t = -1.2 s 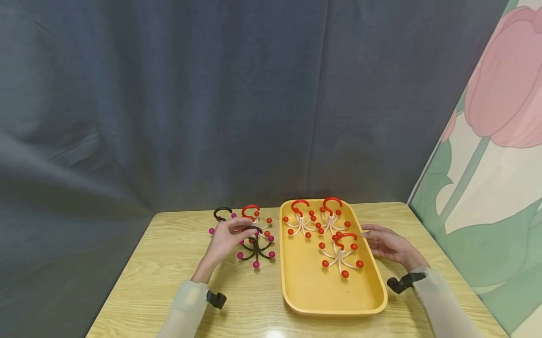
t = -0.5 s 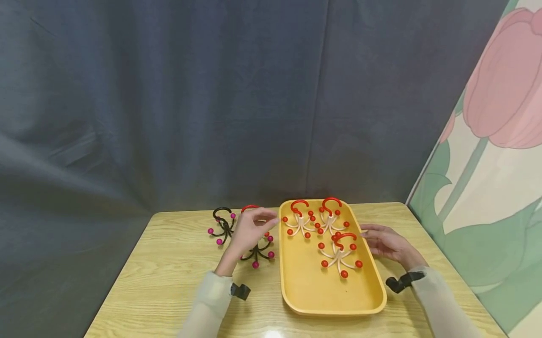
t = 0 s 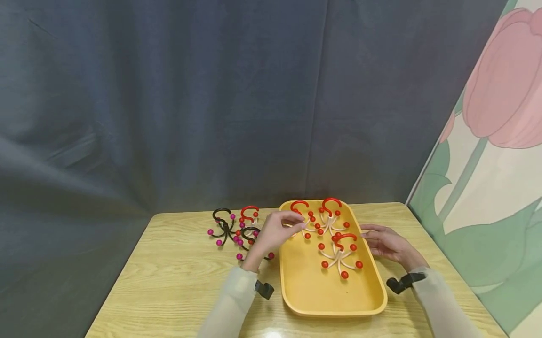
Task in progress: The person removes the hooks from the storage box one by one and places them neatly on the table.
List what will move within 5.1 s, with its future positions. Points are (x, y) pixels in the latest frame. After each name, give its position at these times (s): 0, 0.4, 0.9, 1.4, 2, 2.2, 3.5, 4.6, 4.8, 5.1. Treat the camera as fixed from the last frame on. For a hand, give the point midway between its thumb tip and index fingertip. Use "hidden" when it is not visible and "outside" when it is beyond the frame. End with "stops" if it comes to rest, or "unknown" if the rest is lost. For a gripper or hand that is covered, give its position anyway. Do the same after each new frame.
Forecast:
red and white multi-prong hook: (340, 254) (340, 254) (340, 254) (341, 254) (341, 254) (341, 254) (334, 245) (285, 236) (272, 237) (258, 240)
left hand: (312, 223) (335, 230) (347, 235) (350, 237) (351, 237) (351, 237) (342, 226) (287, 216) (272, 216) (255, 220)

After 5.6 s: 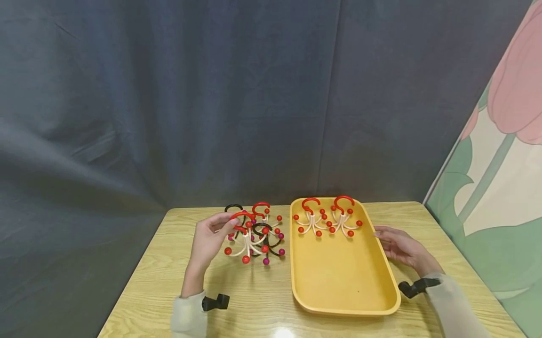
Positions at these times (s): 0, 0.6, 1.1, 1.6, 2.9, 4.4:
red and white multi-prong hook: (247, 239) (231, 241) (223, 242) (225, 245) stops
left hand: (243, 219) (228, 223) (220, 227) (222, 230) (224, 227) (302, 206)

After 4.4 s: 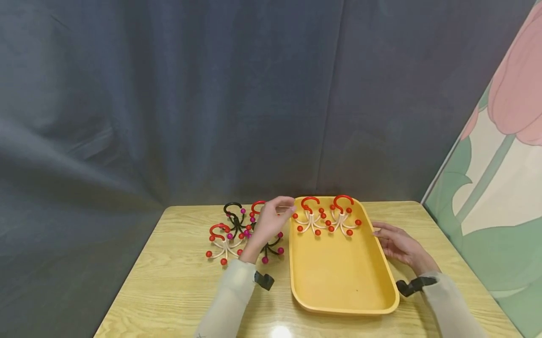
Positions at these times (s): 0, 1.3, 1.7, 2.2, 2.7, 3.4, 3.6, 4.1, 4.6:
red and white multi-prong hook: (311, 217) (311, 217) (312, 216) (311, 217) (310, 216) (311, 211) (310, 209) (302, 219) (289, 230)
left hand: (302, 205) (314, 199) (314, 199) (314, 202) (316, 201) (317, 192) (315, 191) (306, 199) (292, 209)

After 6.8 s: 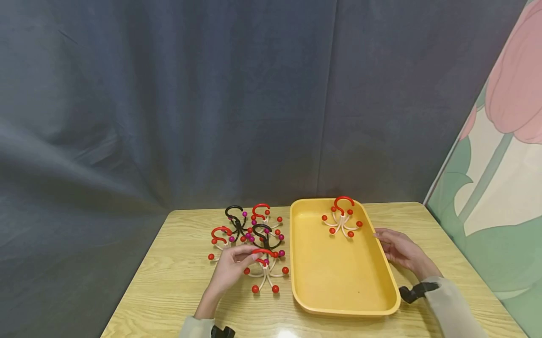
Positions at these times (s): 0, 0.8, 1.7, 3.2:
left hand: (266, 254) (290, 228) (329, 200) (349, 203)

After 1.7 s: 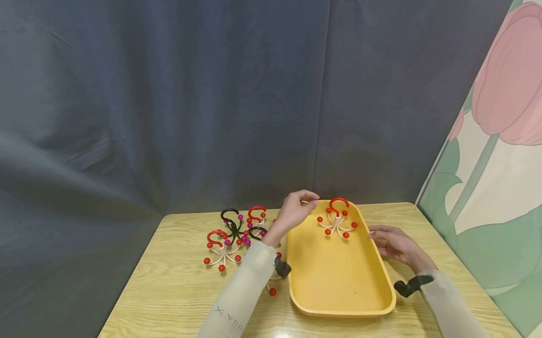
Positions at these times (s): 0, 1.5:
left hand: (325, 201) (344, 204)

